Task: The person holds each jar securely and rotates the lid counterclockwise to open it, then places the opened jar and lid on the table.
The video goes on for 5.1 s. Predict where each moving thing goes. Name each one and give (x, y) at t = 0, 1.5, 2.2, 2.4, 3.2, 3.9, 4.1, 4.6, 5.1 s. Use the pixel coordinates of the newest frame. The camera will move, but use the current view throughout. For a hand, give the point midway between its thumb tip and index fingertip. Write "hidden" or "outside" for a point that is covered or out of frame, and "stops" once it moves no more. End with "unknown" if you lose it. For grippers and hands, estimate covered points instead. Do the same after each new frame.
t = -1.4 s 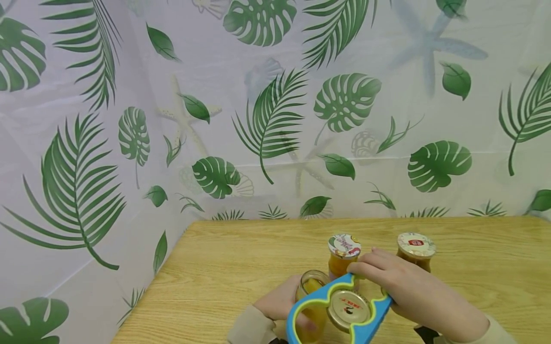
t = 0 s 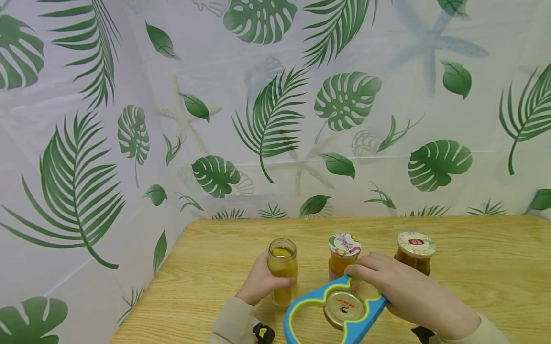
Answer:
slim glass jar of yellow fruit: (283, 272) (274, 265) stops
gold metal lid with white inside: (344, 310) (342, 312) (342, 312) (342, 312) (342, 313) (340, 313) (338, 312) (330, 316) (315, 314)
blue and green jar opener: (336, 311) (333, 313) (333, 313) (334, 314) (333, 315) (332, 315) (331, 315) (323, 320) (310, 317)
left hand: (302, 259) (291, 248) (290, 246) (289, 245) (287, 245) (287, 244) (286, 244) (284, 247) (271, 251)
right hand: (366, 272) (362, 276) (363, 277) (363, 277) (362, 278) (362, 279) (361, 281) (353, 285) (342, 292)

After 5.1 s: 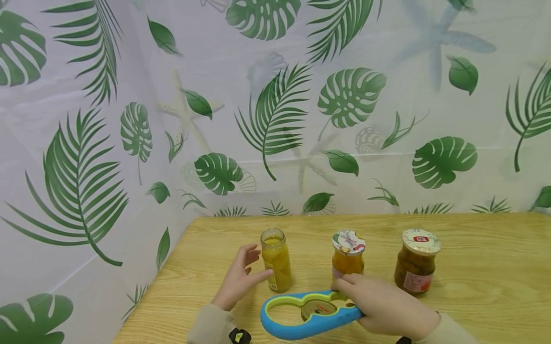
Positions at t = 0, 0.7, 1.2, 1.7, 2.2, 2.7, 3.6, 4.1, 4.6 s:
gold metal lid with white inside: (319, 312) (298, 311) (284, 310) (280, 313) (280, 310) (281, 306) (281, 309) (283, 314) (286, 320)
blue and green jar opener: (314, 314) (297, 304) (282, 301) (280, 304) (284, 306) (286, 304) (282, 308) (284, 312) (284, 314)
left hand: (275, 249) (247, 244) (240, 240) unknown
right hand: (346, 290) (327, 298) (315, 303) (311, 305) (311, 302) (309, 298) (307, 303) (311, 308) (310, 311)

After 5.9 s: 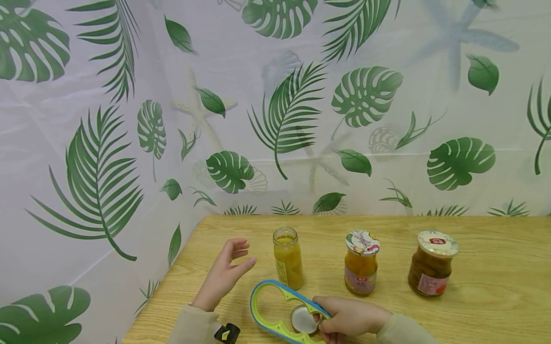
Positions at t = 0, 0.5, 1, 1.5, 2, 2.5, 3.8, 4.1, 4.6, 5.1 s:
blue and green jar opener: (294, 313) (296, 308) (305, 302) (310, 298) (322, 293) (340, 290) (404, 262) (424, 251) (435, 245) (433, 245)
left hand: (264, 242) (264, 242) (265, 242) (266, 243) (270, 246) (282, 254) (308, 259) (310, 260) (313, 261) (326, 256)
right hand: (323, 313) (325, 307) (330, 301) (329, 300) (339, 290) (364, 291) (416, 262) (426, 247) (437, 247) (436, 251)

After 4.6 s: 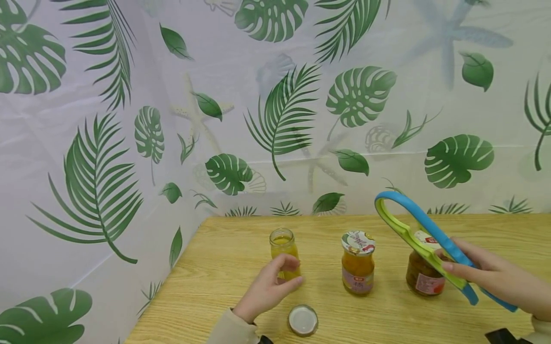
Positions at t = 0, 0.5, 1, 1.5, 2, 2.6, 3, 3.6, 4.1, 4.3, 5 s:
blue and green jar opener: (430, 244) (429, 244) (427, 245) (425, 248) (424, 248) (424, 249) (421, 250) (423, 251) (422, 252) (422, 251) (420, 247)
orange fruit jar with patterned lid: (357, 263) (357, 263) (357, 263) (357, 263) (358, 263) (358, 264) (359, 263) (355, 267) (349, 282) (350, 287) (350, 288)
left hand: (309, 261) (322, 256) (333, 251) (343, 244) (354, 243) (363, 242) (364, 243) (362, 246) (358, 261) (357, 267) (361, 277)
right hand: (433, 246) (432, 250) (431, 242) (428, 252) (426, 248) (429, 254) (433, 259) (437, 262) (438, 262) (437, 263) (425, 251)

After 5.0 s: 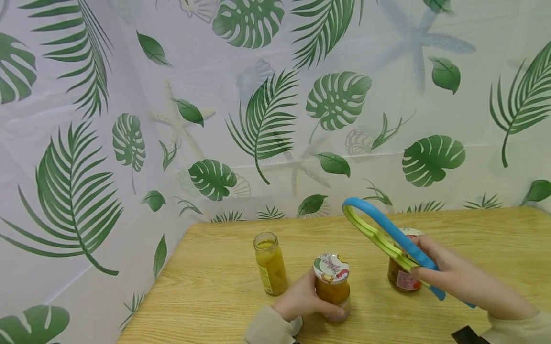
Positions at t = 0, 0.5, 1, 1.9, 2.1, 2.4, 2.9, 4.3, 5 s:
blue and green jar opener: (397, 245) (391, 246) (379, 242) (358, 257) (358, 258) (358, 259) (357, 262) stops
orange fruit jar with patterned lid: (332, 288) (331, 288) (326, 274) (325, 272) (326, 272) (326, 273) (328, 275) stops
left hand: (343, 276) (344, 280) (337, 266) (339, 262) (339, 262) (339, 262) (340, 263) (342, 267) (343, 268)
right hand: (401, 248) (397, 251) (387, 250) (385, 257) (386, 258) (387, 260) (387, 261) (393, 268) (393, 268)

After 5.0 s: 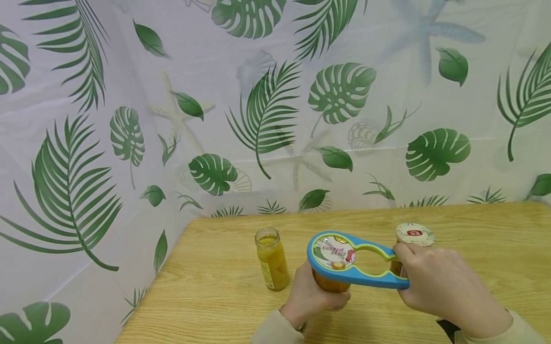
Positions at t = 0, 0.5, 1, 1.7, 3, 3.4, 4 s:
blue and green jar opener: (362, 261) (362, 261) (362, 262) (363, 263) (365, 270) (366, 271) (368, 276)
orange fruit jar with patterned lid: (332, 273) (333, 274) (332, 274) (334, 277) (336, 286) (336, 289) (337, 295)
left hand: (346, 264) (347, 264) (347, 266) (348, 270) (350, 277) (350, 278) (351, 284)

